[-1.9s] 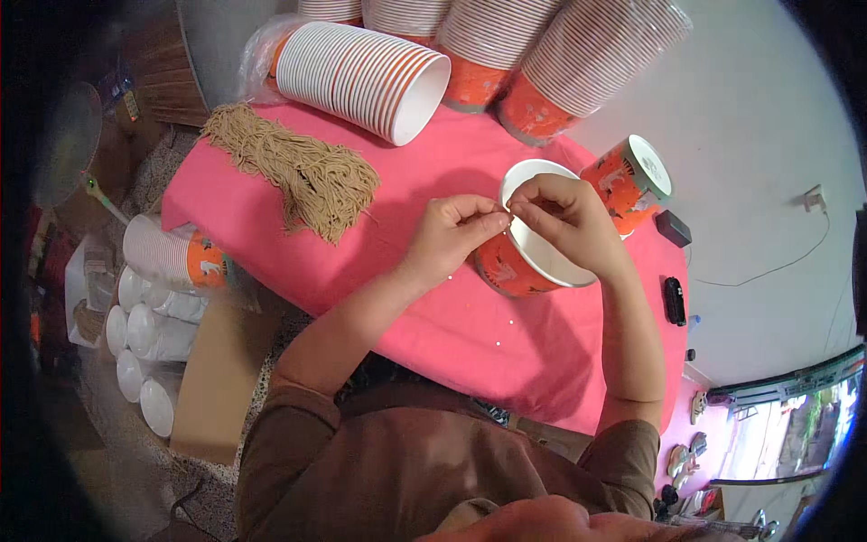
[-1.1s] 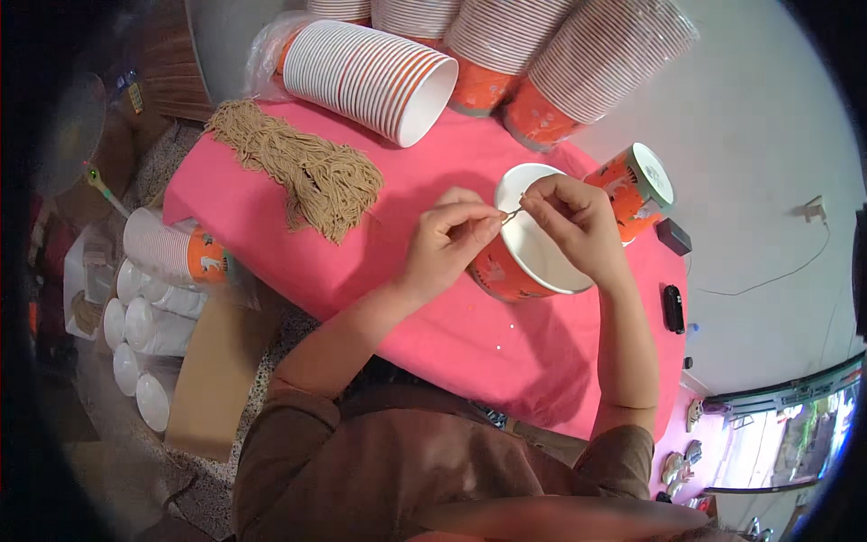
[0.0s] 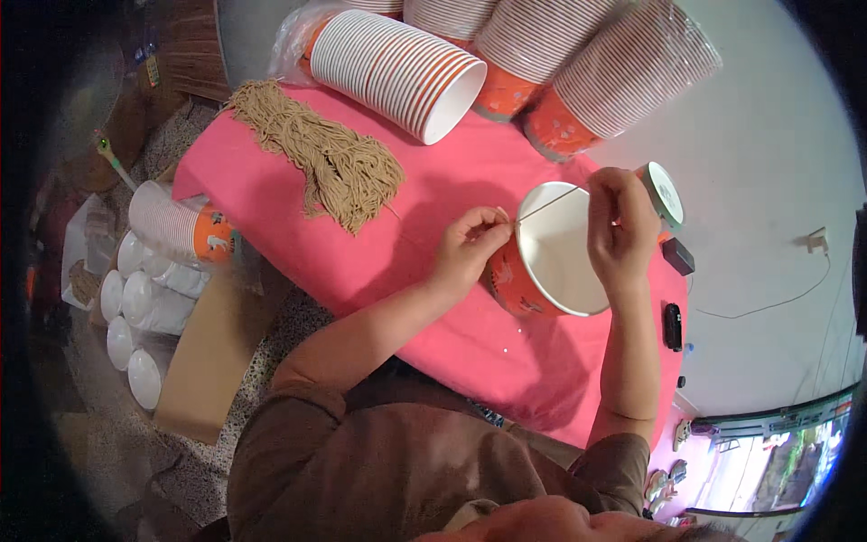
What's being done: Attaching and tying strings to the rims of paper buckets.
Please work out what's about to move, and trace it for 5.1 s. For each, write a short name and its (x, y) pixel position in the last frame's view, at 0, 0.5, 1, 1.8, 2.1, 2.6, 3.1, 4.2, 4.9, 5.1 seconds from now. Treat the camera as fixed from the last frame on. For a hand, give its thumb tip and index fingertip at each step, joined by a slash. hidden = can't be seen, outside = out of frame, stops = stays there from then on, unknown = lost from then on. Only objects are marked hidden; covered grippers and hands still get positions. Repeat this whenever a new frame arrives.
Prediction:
orange paper bucket: (550, 253) (564, 208) (552, 232) (575, 214) (581, 216) (585, 215) (592, 223) stops
piece of brown twine: (547, 203) (571, 176) (567, 230) (602, 236) (604, 239) (606, 238) (601, 237) (601, 254) (560, 256) (557, 256)
left hand: (506, 228)/(508, 229) (528, 243)/(529, 235) (514, 194)/(539, 186) (540, 227)/(552, 225) (545, 232)/(555, 229) (548, 228)/(558, 219) (544, 241)/(541, 251) (533, 238)/(528, 245) (539, 248)/(539, 250) (537, 250)/(536, 249)
right hand: (590, 191)/(593, 181) (636, 166)/(626, 162) (622, 194)/(618, 188) (558, 294)/(556, 270) (554, 286)/(550, 271) (557, 281)/(558, 266) (543, 287)/(543, 275) (552, 298)/(554, 292) (572, 279)/(576, 269) (569, 280)/(573, 271)

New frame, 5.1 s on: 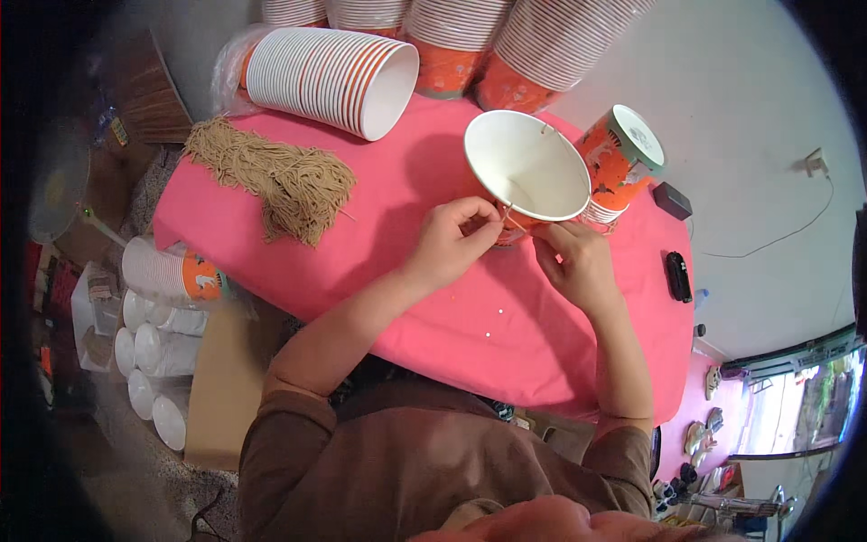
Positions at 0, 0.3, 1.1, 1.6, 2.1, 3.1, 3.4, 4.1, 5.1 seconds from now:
orange paper bucket: (524, 178) (524, 178) (524, 178) (524, 178) (524, 178) (524, 178) (524, 178) (524, 178) (546, 181)
piece of brown twine: (523, 226) (523, 225) (537, 223) (548, 220) (569, 187) (577, 194) (577, 196) (577, 194) (580, 188)
left hand: (498, 224)/(498, 223) (495, 219)/(495, 221) (492, 214)/(492, 218) (496, 224)/(496, 229) (507, 254)/(509, 253) (513, 249)/(513, 249) (509, 244)/(513, 247) (515, 237)/(523, 238) (506, 215)/(520, 205)
right hand: (544, 249)/(545, 239) (545, 248)/(547, 236) (563, 242)/(561, 232) (582, 227)/(584, 217) (521, 254)/(516, 240) (517, 271)/(523, 265) (514, 274)/(514, 261) (512, 271)/(514, 265) (532, 237)/(537, 225)

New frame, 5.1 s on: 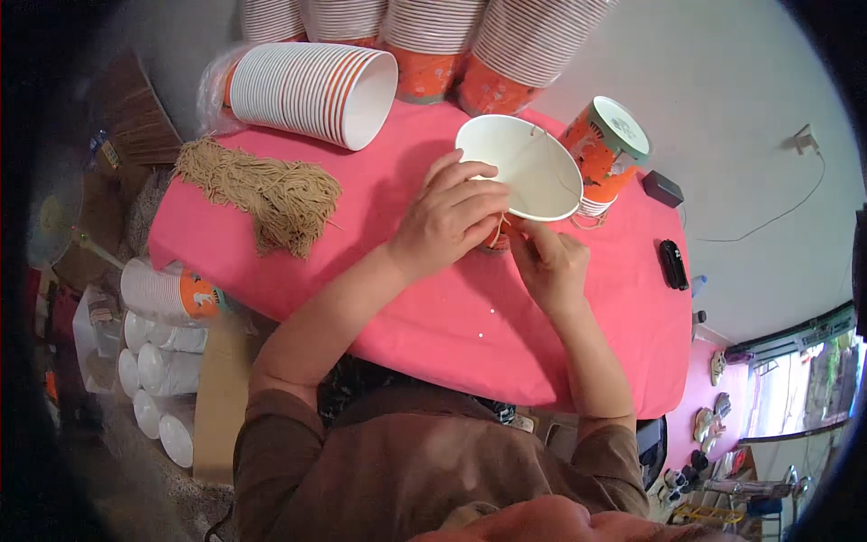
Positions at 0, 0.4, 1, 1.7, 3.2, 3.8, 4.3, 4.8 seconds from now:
orange paper bucket: (520, 179) (520, 177) (515, 173) (519, 229) (617, 115) (631, 97) (626, 129) (609, 137)
piece of brown twine: (562, 183) (502, 239) (526, 202) (544, 192) hidden hidden (593, 169) (579, 186)
left hand: (490, 215)/(501, 204) (495, 229)/(500, 219) (491, 206)/(498, 194) (482, 171)/(486, 159) (586, 187)/(563, 64) (618, 83)/(592, 64) (623, 147)/(585, 90) (602, 157)/(577, 106)
right hand: (518, 235)/(522, 223) (511, 242)/(510, 249) (510, 267)/(519, 273) (568, 259)/(587, 215) (684, 125)/(668, 131) (660, 122)/(670, 100) (636, 165)/(657, 141) (614, 188)/(647, 159)

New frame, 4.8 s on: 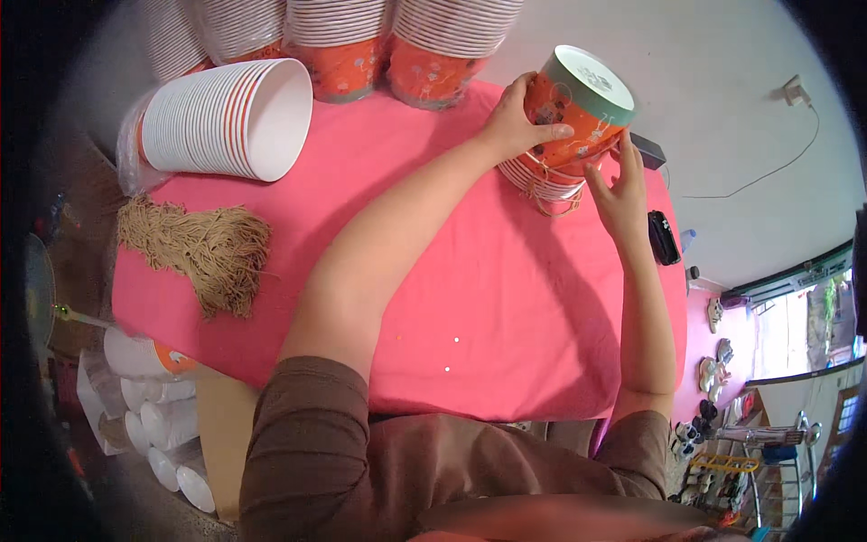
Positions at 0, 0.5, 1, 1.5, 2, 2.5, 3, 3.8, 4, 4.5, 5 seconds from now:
orange paper bucket: (576, 108) (572, 114) (575, 117) (563, 121) stops
orange paper bucket: (278, 119) (278, 119) (278, 119) (278, 119) (284, 107) (310, 123) (398, 227) (422, 231) (399, 258) (391, 270) (373, 303)
piece of brown twine: hidden hidden hidden hidden hidden hidden hidden (302, 319) (286, 337) (332, 277) (273, 313)
left hand: (569, 131)/(532, 73) (566, 141)/(529, 79) (569, 149)/(528, 81) (428, 272)/(423, 232) (245, 163)/(233, 134) (256, 163)/(236, 135) (220, 227)/(218, 225) (389, 368)/(385, 361) (378, 367)/(372, 365) (332, 282)/(325, 276) (374, 298)/(367, 294)
right hand: (588, 167)/(625, 129) (580, 175)/(621, 134) (580, 186)/(609, 153) (505, 199)/(514, 190) (246, 167)/(250, 143) (310, 185)/(312, 173) (432, 275)/(427, 259) (506, 285)/(496, 266) (427, 324)/(420, 299) (456, 301)/(444, 285) (413, 295)/(401, 271)

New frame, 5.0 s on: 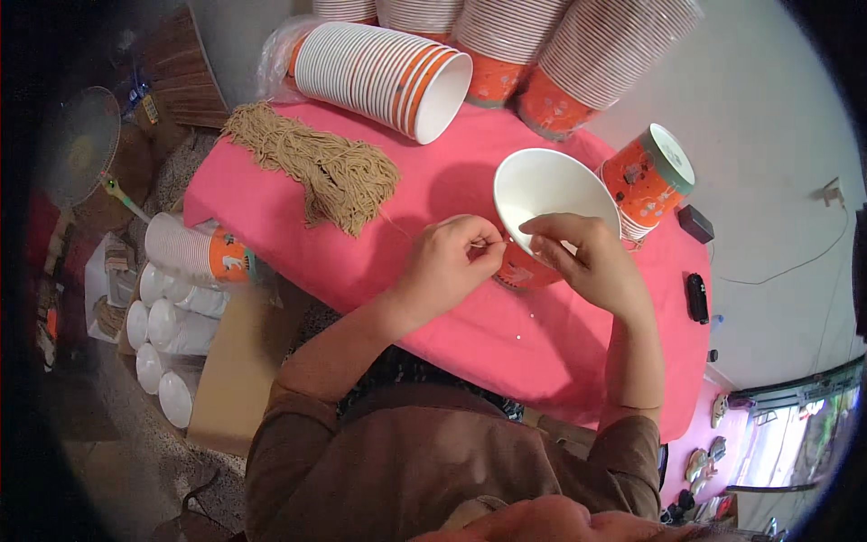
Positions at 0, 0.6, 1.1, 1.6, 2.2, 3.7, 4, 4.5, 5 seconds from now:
piece of brown twine: (404, 230) (510, 234) (502, 224) (484, 223) (477, 223) (528, 238) (517, 233) (504, 234) (511, 230)
left hand: (499, 246)/(494, 241) (508, 246)/(496, 239) (440, 235)/(444, 223) (450, 254)/(470, 246) (415, 198)/(426, 195) (504, 237)/(512, 231) (501, 234)/(513, 234) (504, 244)/(505, 238) (496, 217)/(498, 216)
right hand: (540, 245)/(533, 227) (527, 235)/(521, 232) (683, 223)/(683, 216) (586, 234)/(576, 210) (558, 235)/(557, 238) (549, 230)/(558, 222) (531, 230)/(533, 220) (525, 235)/(533, 236) (517, 222)/(529, 225)

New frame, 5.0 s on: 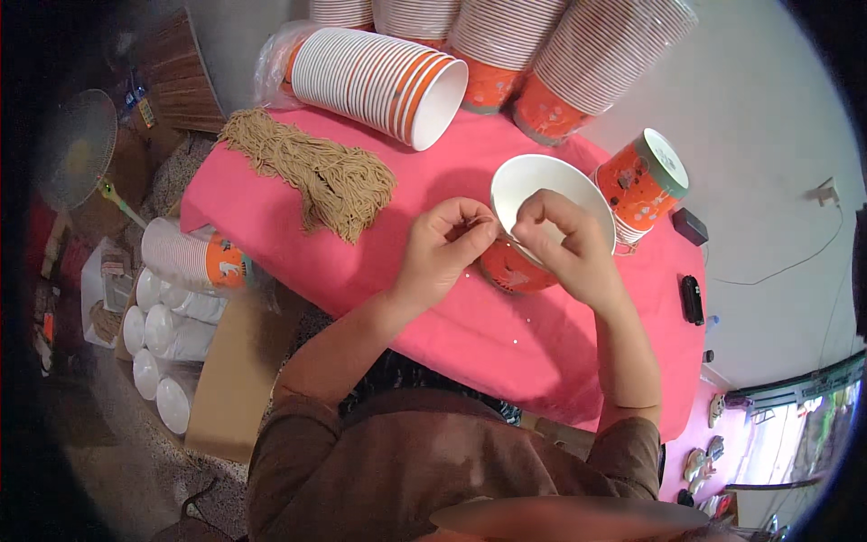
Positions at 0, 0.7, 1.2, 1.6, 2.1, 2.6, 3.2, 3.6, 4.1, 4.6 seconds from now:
orange paper bucket: (546, 220) (546, 220) (546, 220) (546, 220) (546, 220) (546, 220) (546, 220) (524, 221) (521, 215) (561, 217)
piece of brown twine: (507, 237) (500, 239) (512, 225) (518, 223) (522, 221) (515, 227) (510, 209) (538, 190) (536, 206) (496, 267)
left hand: (491, 224)/(494, 223) (489, 227)/(496, 235) (489, 221)/(500, 229) (492, 224)/(502, 224) (491, 228)/(501, 232) (484, 227)/(488, 212) (487, 228)/(486, 224) (493, 243)/(491, 241) (509, 227)/(506, 227) (519, 229)/(515, 225)
right hand: (512, 229)/(524, 231) (515, 242)/(514, 233) (532, 218)/(531, 215) (538, 214)/(539, 214) (551, 204)/(549, 208) (545, 206)/(541, 210) (538, 207)/(539, 198) (584, 151)/(585, 147) (556, 192)/(564, 188) (461, 356)/(456, 343)

